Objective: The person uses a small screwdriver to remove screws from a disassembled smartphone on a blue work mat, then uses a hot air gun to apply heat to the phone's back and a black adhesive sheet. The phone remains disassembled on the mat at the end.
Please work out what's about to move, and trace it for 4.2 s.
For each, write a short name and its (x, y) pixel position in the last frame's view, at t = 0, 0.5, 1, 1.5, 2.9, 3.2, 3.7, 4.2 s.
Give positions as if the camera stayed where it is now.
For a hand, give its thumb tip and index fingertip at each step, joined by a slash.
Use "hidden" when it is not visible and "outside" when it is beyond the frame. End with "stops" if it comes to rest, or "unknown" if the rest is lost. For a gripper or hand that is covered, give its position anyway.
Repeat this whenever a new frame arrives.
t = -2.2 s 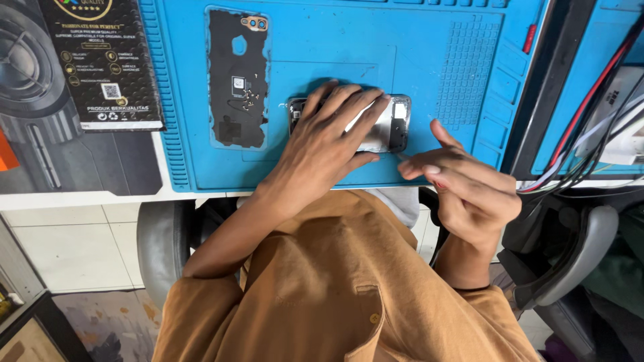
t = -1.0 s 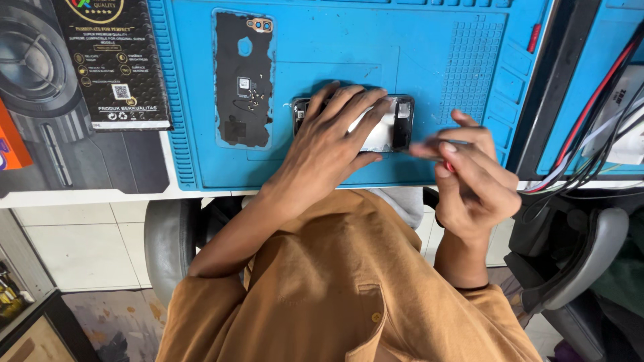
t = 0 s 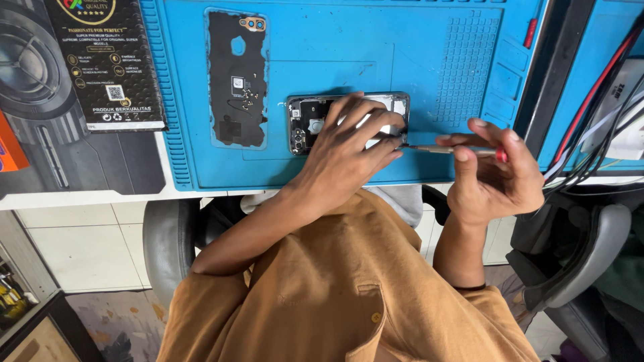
opened smartphone body: (348, 124) (348, 124) (348, 124) (348, 124) (346, 108) (267, 115) (244, 142) (215, 214)
small silver screwdriver with red cap: (455, 150) (490, 150) (502, 150) (482, 156) (166, 204) stops
left hand: (399, 161)/(394, 146) (397, 156)/(398, 147) (304, 116)/(297, 113) (237, 107)/(237, 98) (365, 132)/(352, 100) (279, 123)/(268, 90) (253, 146)/(244, 115) (220, 216)/(214, 191)
right hand: (463, 149)/(512, 129) (487, 149)/(545, 129) (508, 135)/(568, 118) (510, 123)/(572, 108) (386, 147)/(389, 135) (329, 287)/(315, 282) (484, 257)/(466, 245) outside

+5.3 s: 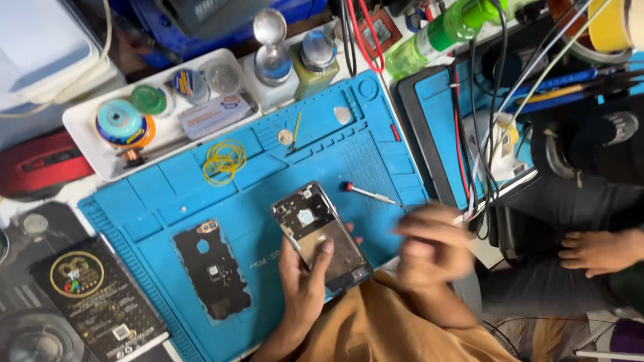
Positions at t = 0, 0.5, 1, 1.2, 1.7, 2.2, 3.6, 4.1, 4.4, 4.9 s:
opened smartphone body: (321, 238) (260, 188) (213, 170) (212, 151) (230, 139) (279, 131) (334, 124) (332, 122) (324, 115) (312, 76)
left hand: (329, 244)/(321, 221) (267, 190)/(247, 165) (211, 167)/(193, 143) (211, 147)/(198, 123) (232, 134)/(224, 114) (284, 127)/(276, 103) (325, 117)/(335, 95) (340, 124)/(333, 82) (330, 115)/(324, 70) (324, 113)/(281, 31)
right hand: (411, 235)/(416, 221) (290, 181)/(291, 152) (221, 157)/(213, 122) (218, 137)/(213, 103) (439, 76)/(466, 50) (603, 62)/(640, 35) unknown

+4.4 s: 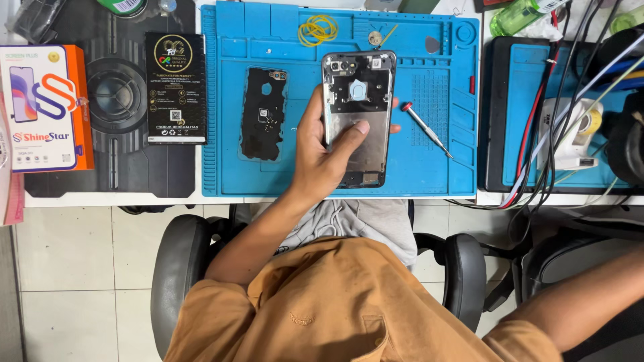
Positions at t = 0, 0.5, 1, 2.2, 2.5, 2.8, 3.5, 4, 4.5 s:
opened smartphone body: (358, 120) (352, 86) (311, 63) (264, 70) (265, 67) (268, 73) (264, 84) stops
blue handheld electric tool with thin metal rod: hidden (581, 281) (384, 207) (365, 208) (356, 209) (356, 210) (356, 209) (357, 202) (357, 197)
left hand: (365, 120)/(364, 81) (361, 117)/(328, 47) (346, 108)/(266, 35) (310, 84)/(215, 75) (308, 83)/(214, 78) (313, 88)/(216, 89) (311, 90)/(219, 100) (308, 89)/(220, 96) (307, 90)/(216, 95)

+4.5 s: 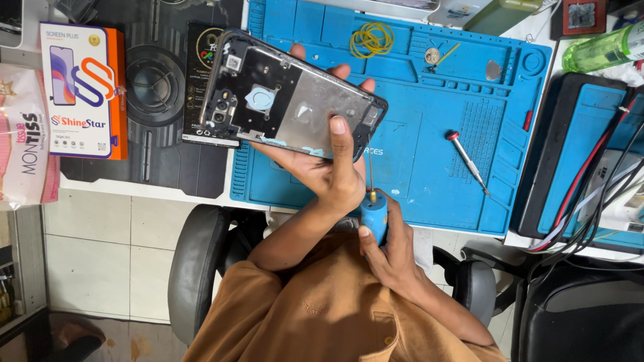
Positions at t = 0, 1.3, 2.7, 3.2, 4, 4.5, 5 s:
opened smartphone body: (293, 99) (305, 73) (323, 84) (337, 98) (368, 118) (373, 125) (369, 128)
blue handheld electric tool with thin metal rod: (373, 215) (402, 204) (413, 198) (421, 190) (450, 174) (471, 170) (471, 172)
left hand: (342, 115)/(242, 104) (343, 108)/(267, 47) (350, 127)/(288, 43) (366, 137)/(305, 46) (383, 155)/(347, 64) (387, 164)/(358, 69) (375, 170)/(356, 78)
right hand: (362, 224)/(373, 190) (387, 210)/(406, 177) (399, 206)/(417, 171) (406, 198)/(428, 160) (433, 181)/(465, 143) (450, 174)/(485, 136) (454, 176)/(483, 140)

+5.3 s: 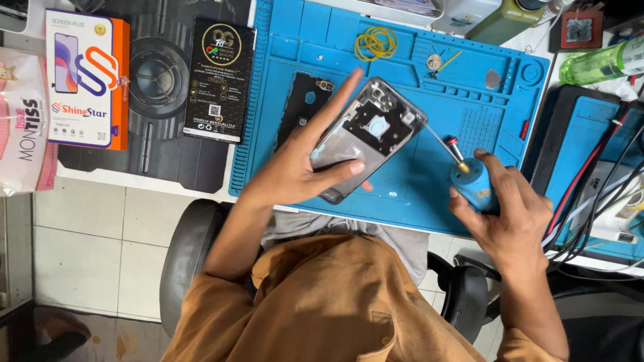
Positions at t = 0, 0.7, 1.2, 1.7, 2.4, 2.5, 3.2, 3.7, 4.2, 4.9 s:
opened smartphone body: (364, 139) (336, 150) (334, 149) (336, 152) (334, 161) (335, 178) (338, 164) (338, 167) (309, 182) (306, 187)
blue handheld electric tool with thin metal rod: (473, 184) (470, 186) (469, 187) (470, 187) (465, 179) (466, 175) (463, 185) (464, 187) (461, 187) (457, 195)
left hand: (361, 168)/(352, 76) (333, 173)/(357, 94) (330, 173)/(355, 95) (333, 175)/(359, 99) (331, 184)/(359, 113) (333, 197)/(370, 132) (335, 187)/(367, 111) (341, 188)/(376, 113) (311, 198)/(374, 165) (302, 199)/(367, 178)
right hand: (454, 182)/(482, 153) (456, 191)/(474, 155) (457, 196)/(474, 156) (456, 196)/(475, 156) (453, 188)/(472, 149) (454, 183)/(474, 146) (449, 191)/(467, 155) (450, 192)/(469, 157) (454, 203)/(457, 163) (454, 213)/(448, 170)

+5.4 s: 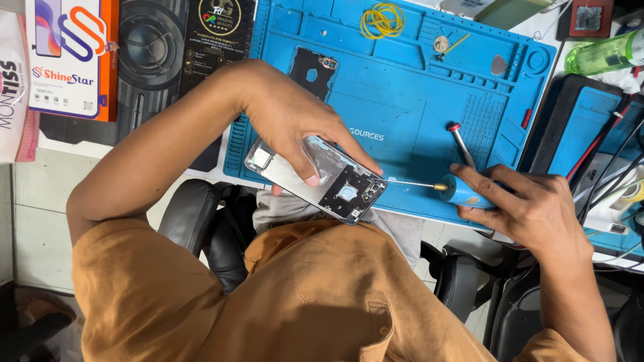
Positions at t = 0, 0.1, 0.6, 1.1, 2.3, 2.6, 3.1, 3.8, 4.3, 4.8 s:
opened smartphone body: (316, 175) (314, 175) (314, 172) (315, 174) (359, 142) (390, 139) (384, 128) stops
blue handheld electric tool with thin metal rod: (466, 192) (467, 192) (467, 192) (466, 197) (482, 180) (476, 176) (451, 177) (447, 175) (449, 174) (454, 173)
phone back cover with black adhesive sheet: (310, 80) (310, 80) (310, 80) (310, 80) (310, 80) (310, 80) (310, 80) (311, 108) (313, 101) (311, 101)
left hand: (309, 189)/(378, 172) (308, 189)/(378, 173) (308, 187)/(378, 170) (304, 186)/(372, 171) (357, 151)/(383, 123) (383, 162)/(374, 109) (385, 146)/(361, 94) (307, 97)/(275, 69) (327, 124)/(277, 63) (309, 105)/(295, 77)
right hand: (459, 211)/(457, 166) (460, 212)/(458, 166) (460, 210)/(461, 166) (461, 215)/(461, 171) (461, 186)/(483, 157) (454, 180)/(474, 158) (433, 176)/(446, 160) (428, 170)/(445, 149) (428, 172)/(448, 150) (433, 172)/(452, 151)

